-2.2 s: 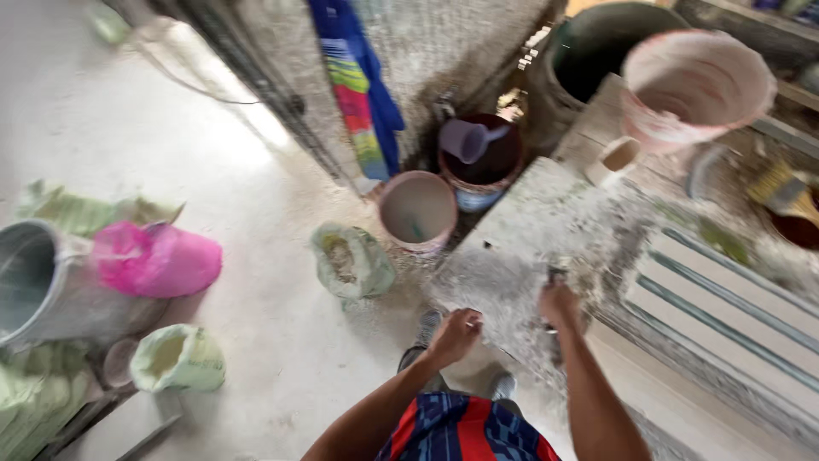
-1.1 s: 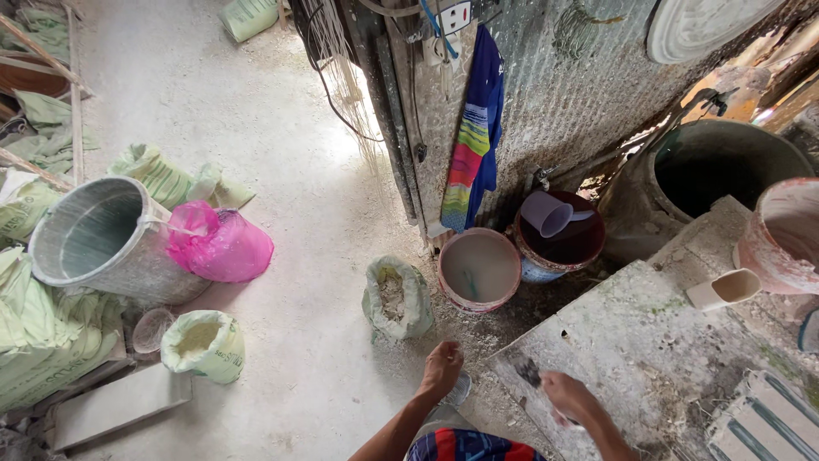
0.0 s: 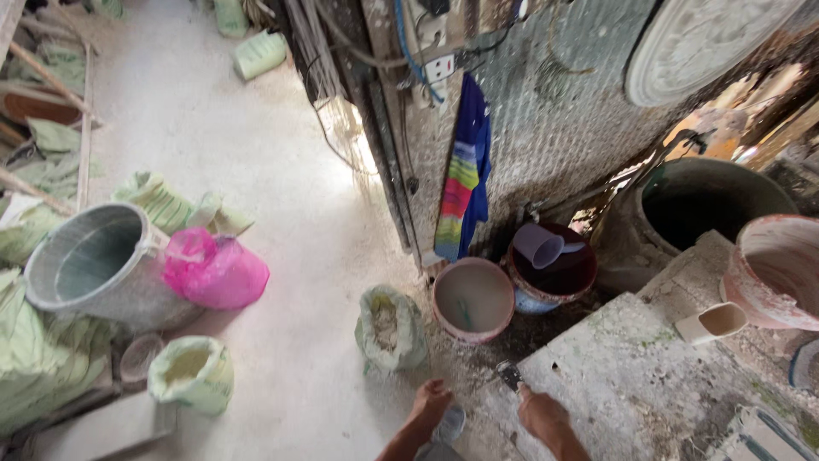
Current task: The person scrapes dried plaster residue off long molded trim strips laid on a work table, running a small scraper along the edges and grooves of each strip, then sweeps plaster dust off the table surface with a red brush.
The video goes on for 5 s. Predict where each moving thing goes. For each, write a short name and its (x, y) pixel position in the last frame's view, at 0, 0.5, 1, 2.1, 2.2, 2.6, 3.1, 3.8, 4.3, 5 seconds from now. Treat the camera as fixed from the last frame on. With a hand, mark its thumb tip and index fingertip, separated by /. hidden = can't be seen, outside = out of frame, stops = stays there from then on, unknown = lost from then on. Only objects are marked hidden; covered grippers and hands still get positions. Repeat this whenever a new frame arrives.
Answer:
small scraper with pale handle: (520, 387) (511, 375) (548, 428) outside outside outside outside outside outside outside
left hand: (454, 386)/(446, 375) (434, 387)/(427, 379) (432, 376)/(431, 384) (527, 419)/(525, 414) (554, 441)/(555, 432) outside outside outside outside outside
right hand: (524, 401)/(524, 386) (500, 368)/(505, 371) (548, 400)/(551, 391) outside outside outside outside outside outside outside

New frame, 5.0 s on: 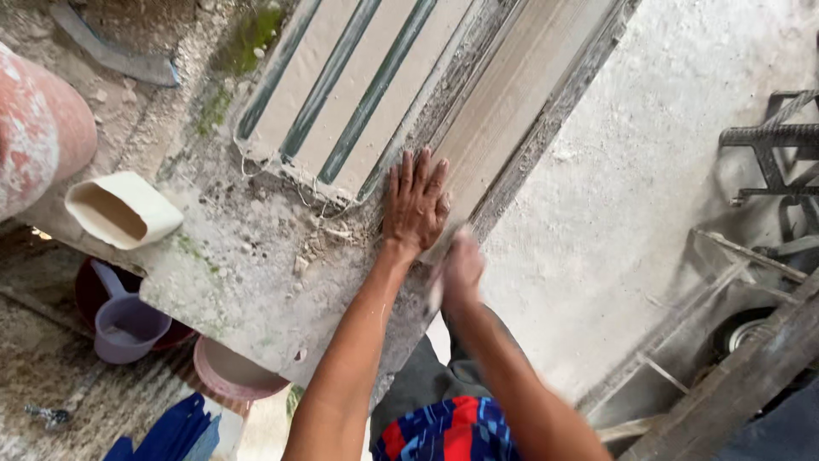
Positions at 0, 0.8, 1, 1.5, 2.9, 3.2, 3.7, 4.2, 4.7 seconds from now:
small scraper with pale handle: (439, 279) (563, 115) (482, 235) (490, 199) (553, 82) (512, 156) (533, 134) (531, 139) (532, 168)
left hand: (449, 188)/(447, 149) (452, 190)/(451, 155) (475, 156)/(477, 117) (479, 148)/(479, 123) (461, 166)/(451, 140) (517, 82)/(511, 43) (522, 87)/(516, 45) (515, 91)/(508, 56) (517, 87)/(506, 58)
right hand: (466, 224)/(453, 222) (549, 74)/(533, 75) (483, 155)/(473, 154) (528, 118)/(501, 140) (578, 19)/(560, 36) (537, 96)/(527, 106) (570, 47)/(546, 63) (577, 61)/(555, 71) (553, 105)/(545, 109)

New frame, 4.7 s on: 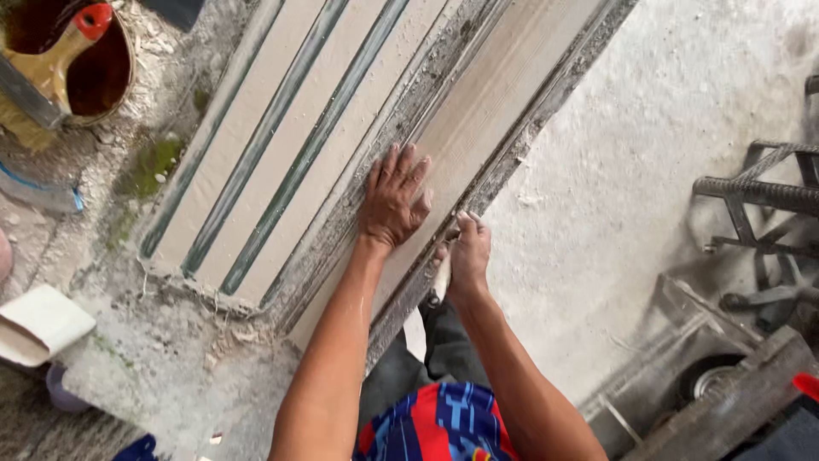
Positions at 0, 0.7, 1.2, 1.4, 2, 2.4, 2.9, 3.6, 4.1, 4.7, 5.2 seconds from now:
small scraper with pale handle: (444, 269) (504, 170) (469, 216) (546, 118) (497, 171) outside (578, 66) (562, 64) outside outside (598, 13)
left hand: (431, 192)/(426, 158) (429, 190)/(427, 155) (431, 189)/(427, 150) (451, 160)/(438, 125) (520, 54)/(518, 18) (533, 37)/(528, 7) (531, 33)/(527, 0) outside outside outside outside
right hand: (464, 212)/(462, 209) (518, 107)/(499, 122) (489, 154)/(475, 163) (555, 59)/(530, 83) (526, 91)/(522, 89) outside (579, 10)/(559, 30) outside outside outside outside

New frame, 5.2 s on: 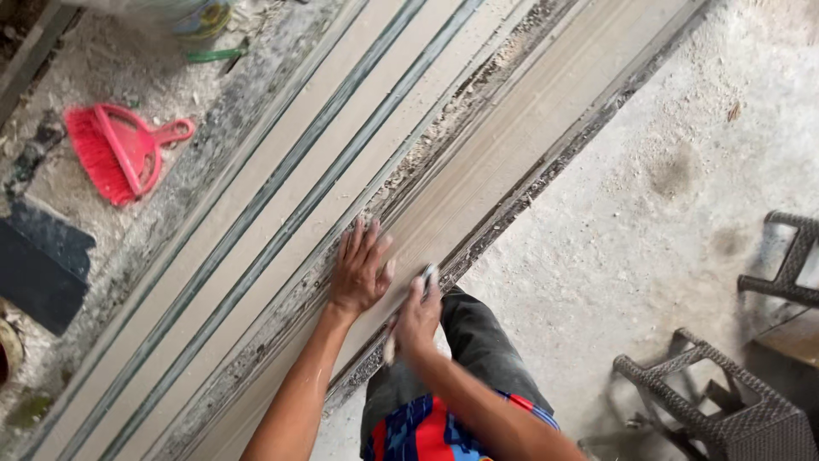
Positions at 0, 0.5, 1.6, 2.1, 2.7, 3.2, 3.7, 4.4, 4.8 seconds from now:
small scraper with pale handle: (402, 325) (564, 156) (666, 74) (499, 256) (564, 166) outside (631, 96) outside (616, 122)
left hand: (393, 260)/(388, 233) (506, 169)/(502, 131) (507, 163)/(508, 131) (507, 161)/(509, 129) (498, 154)/(494, 130) (570, 84)/(568, 48) (560, 91)/(563, 55) (614, 47)/(613, 10) (602, 61)/(601, 28)
right hand: (420, 274)/(435, 262) (586, 99)/(556, 114) (655, 18)/(635, 38) (520, 187)/(506, 193) (592, 97)/(566, 117) outside (643, 36)/(619, 56) outside (661, 33)/(639, 46)

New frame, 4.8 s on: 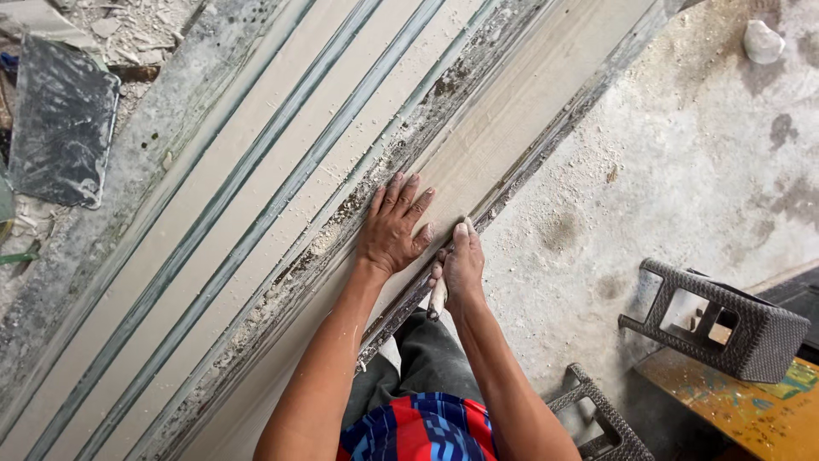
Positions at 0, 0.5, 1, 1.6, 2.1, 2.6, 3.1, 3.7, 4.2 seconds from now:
small scraper with pale handle: (442, 284) (471, 244) (595, 113) (507, 188) (484, 218) (464, 235) (491, 203) (718, 53) (605, 140)
left hand: (432, 223)/(433, 187) (441, 216)/(443, 178) (427, 222)/(430, 190) (478, 174)/(474, 132) (474, 172)/(472, 137) (476, 171)/(474, 137) (474, 171)/(471, 138) (469, 166)/(475, 136) (479, 149)/(486, 115)
right hand: (478, 204)/(462, 212) (498, 181)/(480, 195) (581, 56)/(563, 81) (535, 127)/(522, 135) (518, 142)/(500, 160) (497, 178)/(498, 177) (524, 133)/(530, 137) (710, 6)/(701, 19) (561, 162)/(532, 159)

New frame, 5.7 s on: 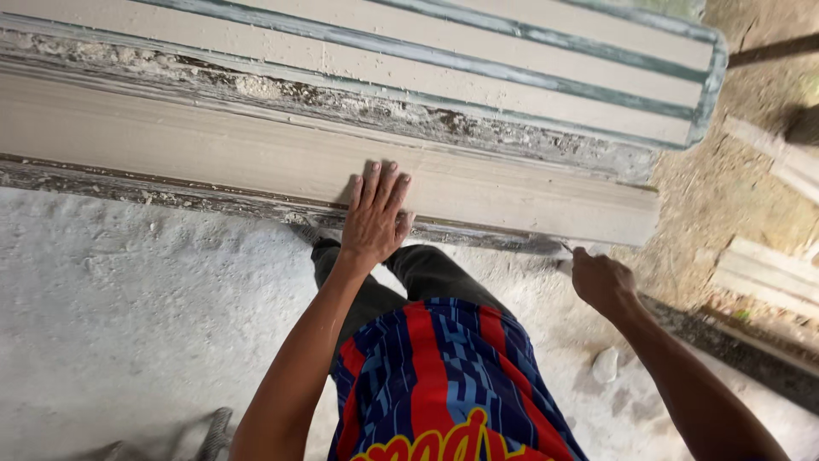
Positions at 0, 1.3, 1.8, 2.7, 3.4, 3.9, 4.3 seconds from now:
small scraper with pale handle: (582, 260) (530, 231) (406, 184) (281, 161) (264, 156) outside outside
left hand: (411, 212)/(404, 174) (281, 188)/(256, 166) (222, 176)/(174, 171) (221, 154)/(177, 149) (231, 162)/(191, 145) (109, 153)/(116, 157) outside
right hand: (563, 260)/(569, 244) (471, 221)/(468, 203) (329, 188)/(352, 178) (196, 153)/(227, 144) (197, 152)/(217, 137) outside outside

